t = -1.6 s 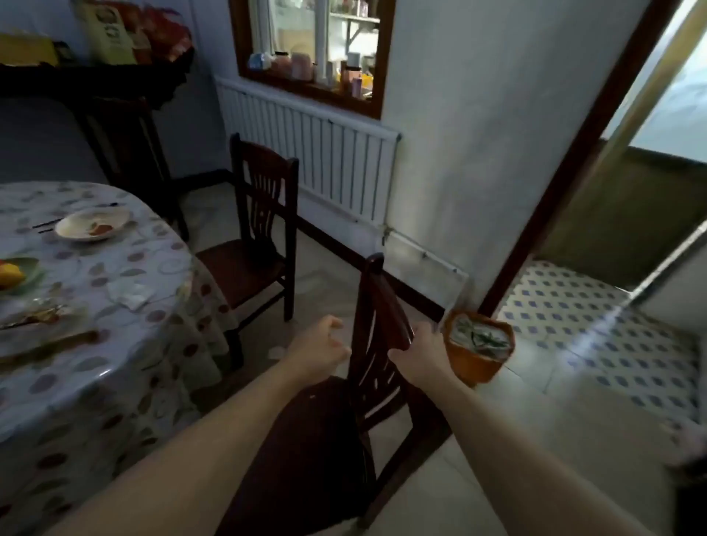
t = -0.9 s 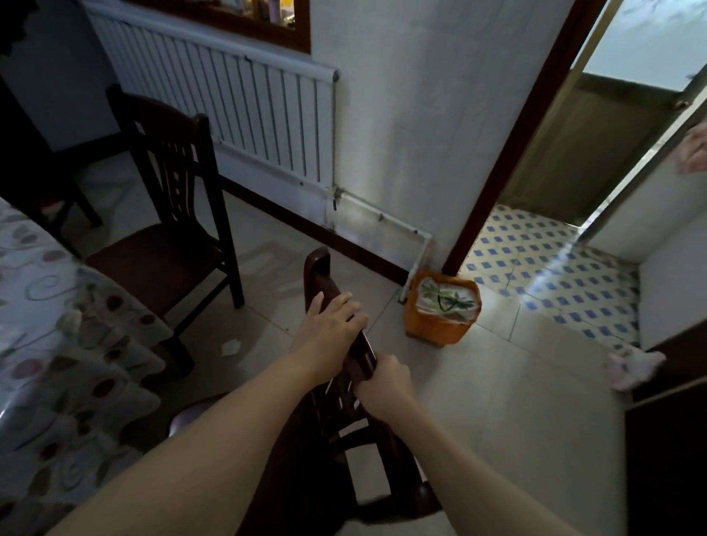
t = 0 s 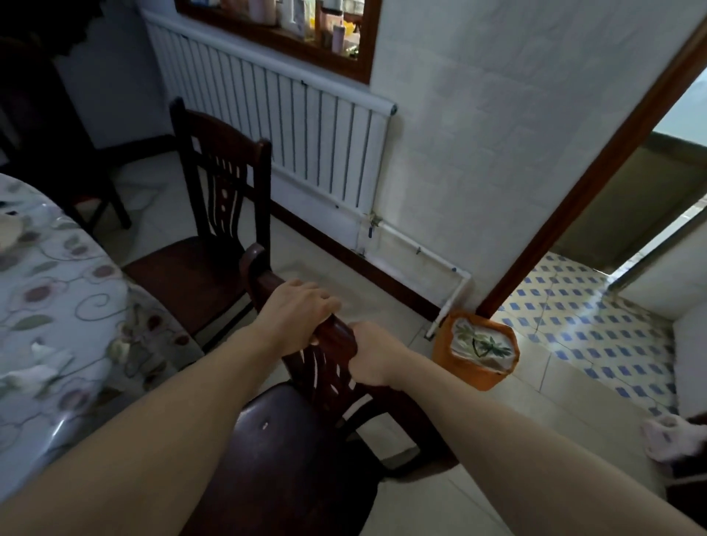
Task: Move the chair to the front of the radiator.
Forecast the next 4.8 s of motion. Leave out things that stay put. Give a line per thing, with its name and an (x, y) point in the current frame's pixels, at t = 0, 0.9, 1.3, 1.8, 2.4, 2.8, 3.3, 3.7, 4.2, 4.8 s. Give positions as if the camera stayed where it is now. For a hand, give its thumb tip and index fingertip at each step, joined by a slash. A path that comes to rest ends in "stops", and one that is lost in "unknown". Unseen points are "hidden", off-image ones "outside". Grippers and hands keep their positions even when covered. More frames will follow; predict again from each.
dark red wooden chair: (323, 414) (409, 299) (422, 231) (427, 186) (440, 177) (444, 181) (442, 182) (394, 126) stops
left hand: (321, 335)/(332, 312) (381, 238)/(393, 226) (413, 182)/(422, 173) (423, 157)/(429, 152) (440, 149)/(446, 145) (449, 154)/(465, 147) (445, 151)/(458, 142) (402, 145)/(411, 134) (303, 113)/(312, 105) (202, 119)/(208, 102)
right hand: (342, 359)/(343, 353) (426, 248)/(409, 244) (449, 190)/(431, 185) (453, 164)/(440, 161) (461, 155)/(459, 152) (469, 161)/(477, 157) (462, 165)/(475, 151) (425, 147)/(430, 136) (333, 130)/(336, 114) (237, 128)/(241, 110)

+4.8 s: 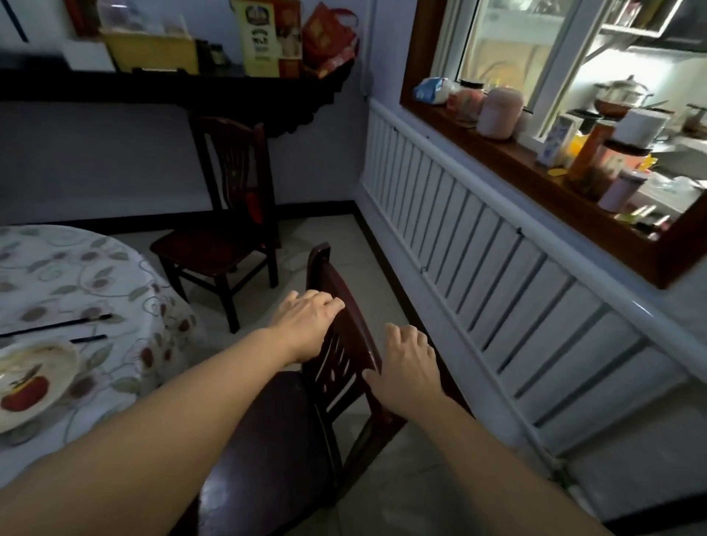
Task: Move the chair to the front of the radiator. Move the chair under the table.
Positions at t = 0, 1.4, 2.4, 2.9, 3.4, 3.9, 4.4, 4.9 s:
dark red wooden chair: (309, 409) (335, 379) (472, 347) (483, 350) (490, 346) (482, 331) stops
left hand: (317, 326)/(342, 294) (350, 272)/(352, 276) (523, 259)/(522, 263) (539, 260)/(545, 266) (533, 270)/(556, 259) (483, 265)/(502, 252) (358, 226)/(369, 206) (233, 204)/(242, 184)
right hand: (362, 366)/(387, 324) (355, 313)/(371, 307) (540, 291)/(547, 287) (571, 306)/(582, 286) (546, 309)/(584, 286) (511, 293)/(531, 273) (396, 242)/(406, 225) (275, 212)/(282, 197)

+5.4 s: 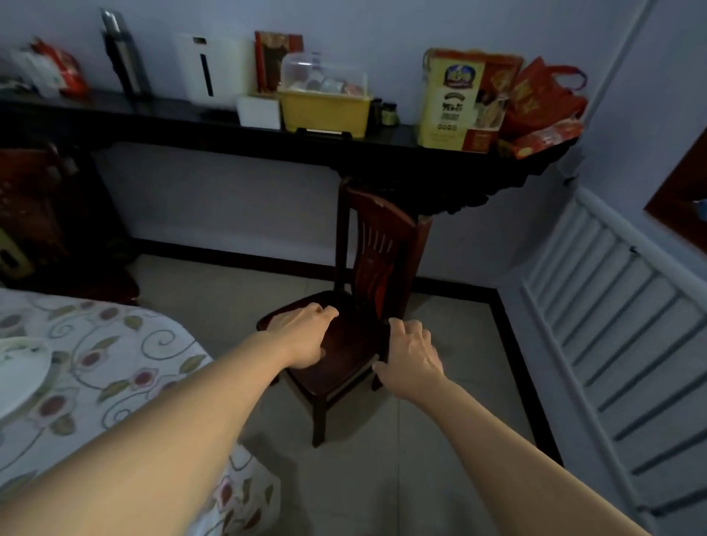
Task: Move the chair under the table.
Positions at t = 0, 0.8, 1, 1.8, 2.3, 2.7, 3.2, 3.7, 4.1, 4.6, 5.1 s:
dark red wooden chair: (356, 309) (356, 309) (356, 309) (356, 303) (389, 303) (451, 314) (545, 351) (592, 356) (604, 355) (613, 345) (617, 325)
left hand: (323, 350)/(338, 305) (355, 226)/(363, 206) (360, 211)/(371, 191) (371, 201)/(378, 204) (407, 206)/(409, 209) (480, 229)/(486, 232) (610, 272)/(611, 277) (665, 288)/(659, 291) (674, 291)/(674, 299) (669, 299)/(683, 293) (607, 282)/(631, 267)
right hand: (373, 359)/(392, 317) (391, 227)/(403, 205) (385, 219)/(397, 200) (390, 223)/(395, 217) (420, 236)/(427, 229) (486, 256)/(498, 251) (619, 303)/(633, 299) (680, 327)/(694, 324) (696, 333)/outside (665, 330)/outside (621, 307)/(641, 294)

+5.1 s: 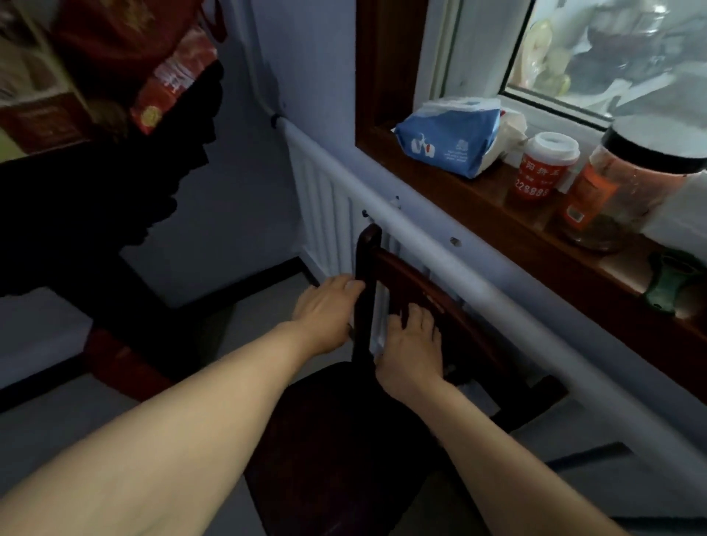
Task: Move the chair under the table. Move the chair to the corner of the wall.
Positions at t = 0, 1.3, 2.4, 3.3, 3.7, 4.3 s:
left hand: (346, 319)/(364, 276) outside unknown
right hand: (375, 357)/(391, 312) outside unknown

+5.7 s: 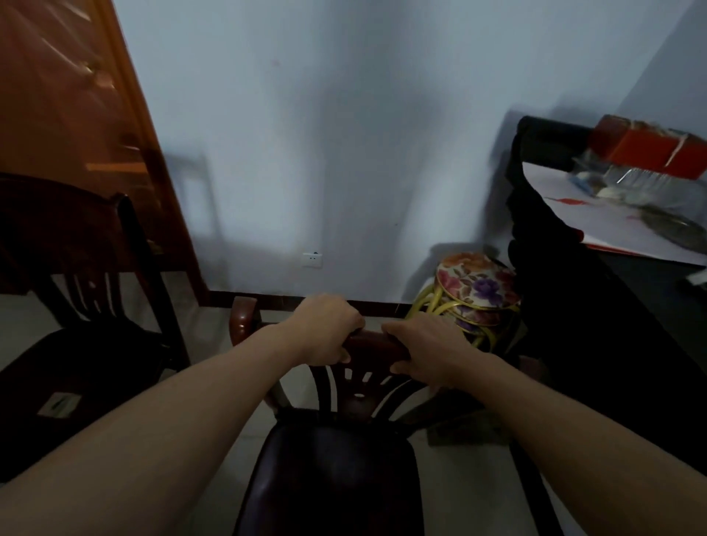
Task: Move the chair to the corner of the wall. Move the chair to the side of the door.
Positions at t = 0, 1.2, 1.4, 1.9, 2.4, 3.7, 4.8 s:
dark red wooden chair: (351, 425) (379, 277) (377, 270) (377, 259) (372, 256) (373, 243) (373, 243)
left hand: (350, 354)/(350, 337) (385, 189)/(383, 183) (383, 182)/(381, 176) (387, 165)/(383, 159) (382, 164)/(381, 154) (341, 171)/(338, 158) (80, 212)/(67, 190)
right hand: (385, 360)/(383, 334) (411, 195)/(407, 183) (407, 189)/(403, 176) (405, 171)/(407, 162) (398, 168)/(400, 163) (365, 177)/(360, 159) (120, 198)/(125, 175)

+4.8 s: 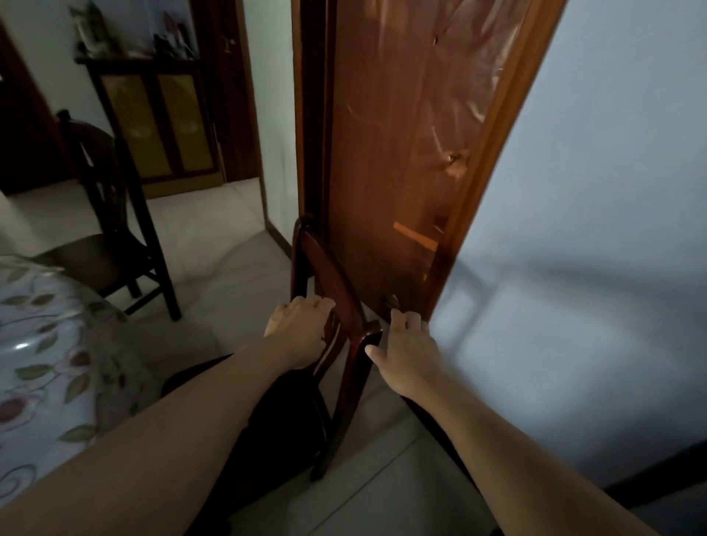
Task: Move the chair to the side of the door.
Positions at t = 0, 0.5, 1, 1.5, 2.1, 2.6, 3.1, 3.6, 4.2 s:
dark red wooden chair with seat sticker: (304, 392) (307, 364) (304, 353) (316, 377) (421, 382) (480, 367) (487, 355) (486, 354) (469, 343)
left hand: (322, 335)/(332, 303) (321, 273)/(344, 251) (327, 258)/(335, 263) (338, 281)/(339, 286) (452, 294)/(465, 291) (515, 278)/(525, 278) (521, 271)/(534, 270) (506, 285)/(529, 264) (424, 279)/(438, 252)
right hand: (365, 341)/(390, 312) (330, 296)/(349, 269) (331, 281)/(338, 275) (329, 317)/(343, 302) (481, 329)/(493, 312) (536, 310)/(544, 297) (545, 299)/(550, 289) (536, 313)/(553, 291) (453, 295)/(467, 265)

